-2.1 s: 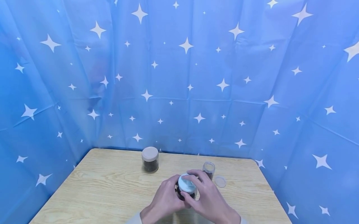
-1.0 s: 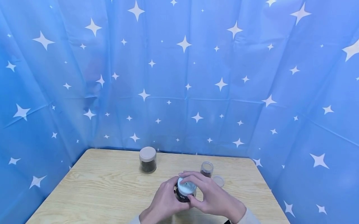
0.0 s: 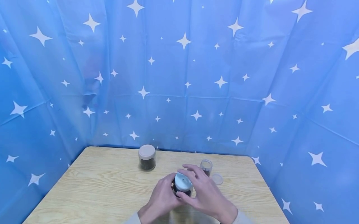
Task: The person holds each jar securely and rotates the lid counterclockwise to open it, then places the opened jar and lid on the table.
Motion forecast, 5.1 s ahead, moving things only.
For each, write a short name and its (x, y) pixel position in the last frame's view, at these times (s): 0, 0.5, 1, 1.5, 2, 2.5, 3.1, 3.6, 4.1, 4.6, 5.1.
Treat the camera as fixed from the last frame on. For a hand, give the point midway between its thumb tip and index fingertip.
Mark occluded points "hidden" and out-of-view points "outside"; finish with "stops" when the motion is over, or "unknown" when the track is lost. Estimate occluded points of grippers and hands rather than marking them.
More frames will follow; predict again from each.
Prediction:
small round glass jar with dark contents: (179, 190) (177, 189) (177, 188) (178, 188) (180, 187) (180, 187) (180, 186) (178, 185) (178, 182) (177, 184) (179, 185)
right hand: (181, 183) (180, 181) (181, 181) (182, 181) (186, 182) (187, 183) (186, 180) stops

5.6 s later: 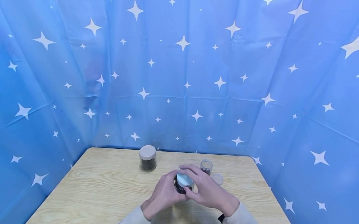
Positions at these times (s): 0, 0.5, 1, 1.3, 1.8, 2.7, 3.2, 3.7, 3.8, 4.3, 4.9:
light blue lid: (185, 179) (186, 180) (186, 178) (186, 178) (186, 178) (189, 175) (189, 175) (190, 173) (190, 171) (194, 170) (191, 173)
small round glass jar with dark contents: (180, 187) (181, 187) (181, 187) (181, 186) (181, 186) (182, 186) (182, 185) (179, 182) (179, 182) (177, 180) (172, 177)
left hand: (191, 184) (192, 185) (191, 185) (191, 186) (192, 186) (193, 187) (193, 186) (189, 184) (188, 184) (186, 182) (180, 180)
right hand: (185, 180) (187, 180) (184, 181) (183, 177) (184, 178) (188, 179) (188, 179) (189, 174) (190, 173) (194, 170) (190, 173)

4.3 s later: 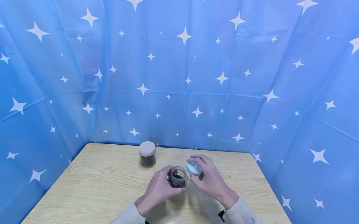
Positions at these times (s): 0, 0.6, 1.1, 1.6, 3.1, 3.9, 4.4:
light blue lid: (195, 168) (191, 171) (187, 175) (183, 175) (186, 176) stops
small round glass jar with dark contents: (177, 178) (172, 176) (171, 174) (171, 173) (169, 169) stops
left hand: (186, 180) (180, 177) (179, 176) (179, 176) (176, 171) (173, 167) (166, 170)
right hand: (194, 168) (190, 171) (185, 174) (184, 175) (192, 175) (196, 179) (197, 179)

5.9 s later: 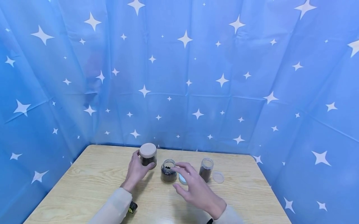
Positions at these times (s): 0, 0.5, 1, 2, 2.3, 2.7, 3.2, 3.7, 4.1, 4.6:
wide clear jar with dark contents: (148, 160) (148, 161) (148, 162) (148, 166) (150, 170) (150, 175) (157, 177) (162, 181) (166, 183) (167, 188)
pale pink lid: (148, 150) (147, 151) (147, 152) (147, 156) (151, 159) (156, 164) (164, 167) (169, 171) (172, 173) (174, 178)
left hand: (149, 156) (150, 156) (151, 156) (154, 161) (158, 164) (163, 168) (171, 172) (176, 177) (180, 180) (183, 186)
right hand: (177, 177) (173, 178) (168, 176) (159, 173) (156, 170) (156, 168) (163, 169) (167, 171) (168, 174) (170, 182)

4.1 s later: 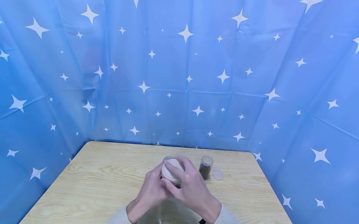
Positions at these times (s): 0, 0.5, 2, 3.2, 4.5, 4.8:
wide clear jar with dark contents: (165, 181) (167, 186) (172, 189) hidden (180, 189) (178, 188)
pale pink lid: (172, 171) (175, 177) (180, 180) (184, 176) stops
left hand: (180, 178) (183, 184) (189, 185) (191, 179) (192, 182) (192, 183)
right hand: (168, 172) (170, 180) (177, 182) (180, 174) (185, 181) (182, 179)

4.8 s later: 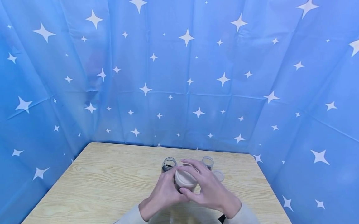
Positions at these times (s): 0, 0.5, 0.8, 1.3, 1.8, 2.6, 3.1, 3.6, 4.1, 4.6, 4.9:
wide clear jar with dark contents: (179, 188) hidden hidden hidden (181, 190) (184, 193) (184, 193) (182, 192) stops
right hand: (183, 179) (182, 176) (183, 176) (184, 177) (187, 181) (189, 186) (189, 186) (187, 179) stops

